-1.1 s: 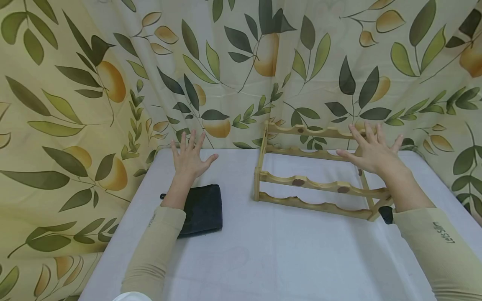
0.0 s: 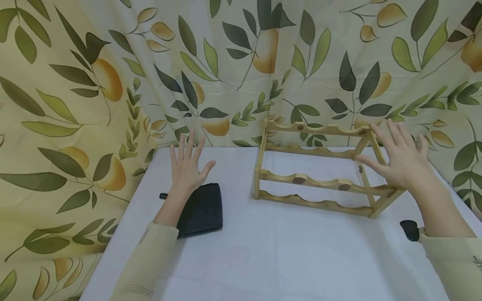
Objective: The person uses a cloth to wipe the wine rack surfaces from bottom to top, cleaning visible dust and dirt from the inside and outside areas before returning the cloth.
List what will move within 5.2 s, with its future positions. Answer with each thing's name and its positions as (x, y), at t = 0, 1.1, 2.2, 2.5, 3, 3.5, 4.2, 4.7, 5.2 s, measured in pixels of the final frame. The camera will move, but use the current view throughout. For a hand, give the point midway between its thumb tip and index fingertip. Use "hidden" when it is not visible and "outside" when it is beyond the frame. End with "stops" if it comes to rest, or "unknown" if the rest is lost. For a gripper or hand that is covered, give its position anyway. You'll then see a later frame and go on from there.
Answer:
dark cloth with pink lining: (197, 209) (197, 209) (197, 207) (197, 207) (196, 207) (196, 206) (213, 192) (236, 177) (256, 171)
left hand: (218, 149) (221, 200) (222, 212) (221, 213) (222, 210) (222, 209) (239, 200) (265, 188) (282, 180)
right hand: (373, 140) (382, 173) (386, 180) stops

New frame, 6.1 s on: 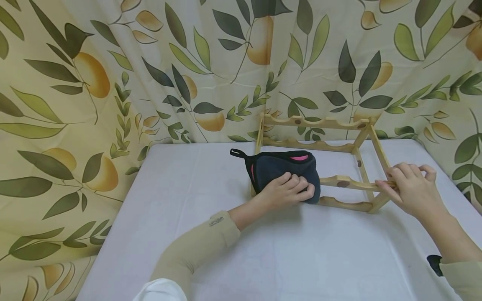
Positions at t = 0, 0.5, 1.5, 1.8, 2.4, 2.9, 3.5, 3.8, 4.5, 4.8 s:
dark cloth with pink lining: (284, 174) (285, 173) (283, 171) (279, 174) (282, 178) (285, 178) (282, 181) (298, 184) (328, 180) (329, 178)
left hand: (316, 186) (319, 188) (314, 180) (308, 185) (311, 192) (315, 190) (313, 194) (327, 199) (362, 196) (366, 193)

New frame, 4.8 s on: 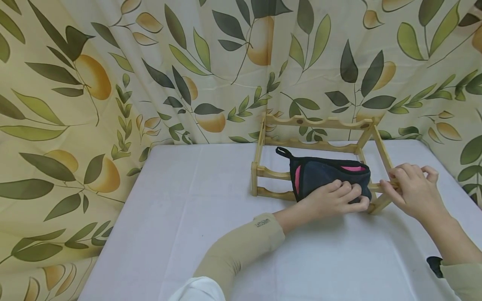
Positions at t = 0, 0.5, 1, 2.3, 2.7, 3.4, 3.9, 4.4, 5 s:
dark cloth with pink lining: (330, 180) (329, 179) (329, 179) (316, 183) (324, 184) (327, 184) (316, 185) (315, 208) (268, 203)
left hand: (368, 195) (367, 190) (369, 192) (353, 199) (363, 198) (367, 196) (352, 195) (352, 226) (303, 214)

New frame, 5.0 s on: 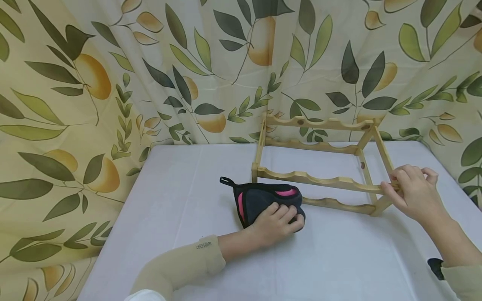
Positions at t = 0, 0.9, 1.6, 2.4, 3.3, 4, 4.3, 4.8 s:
dark cloth with pink lining: (268, 204) (259, 198) (242, 171) (228, 150) (231, 143) (237, 138) (239, 138) (254, 138)
wooden wine rack: (322, 168) (321, 168) (322, 168) (321, 168) (320, 169) (302, 181) (294, 185) (290, 187)
left hand: (304, 215) (293, 206) (278, 178) (262, 153) (265, 144) (273, 141) (274, 143) (289, 147)
right hand: (394, 181) (395, 183) (395, 182) (381, 182) (351, 183) (336, 199) (329, 204) (325, 208)

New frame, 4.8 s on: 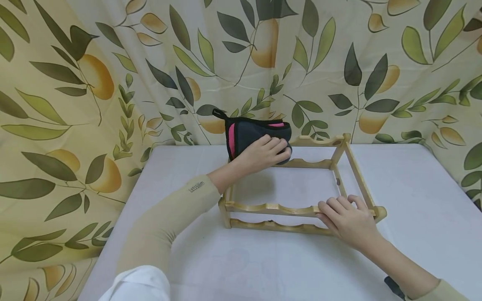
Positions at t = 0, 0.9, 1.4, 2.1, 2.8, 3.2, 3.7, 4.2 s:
left hand: (292, 148) (284, 150) (281, 147) (281, 151) (280, 154) (279, 153) (278, 153) (286, 152)

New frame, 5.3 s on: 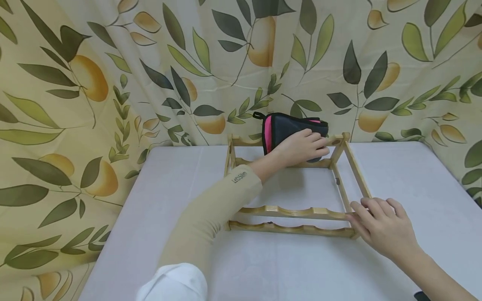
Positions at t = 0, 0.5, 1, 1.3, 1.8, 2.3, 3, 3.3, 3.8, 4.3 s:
dark cloth with pink lining: (294, 135) (308, 136) (317, 138) (319, 138) (319, 139) (318, 137) (315, 140) (316, 139) (315, 140) (307, 142)
left hand: (328, 148) (341, 148) (349, 150) (349, 149) (346, 149) (345, 149) (346, 148) (345, 147) (344, 147) (340, 149)

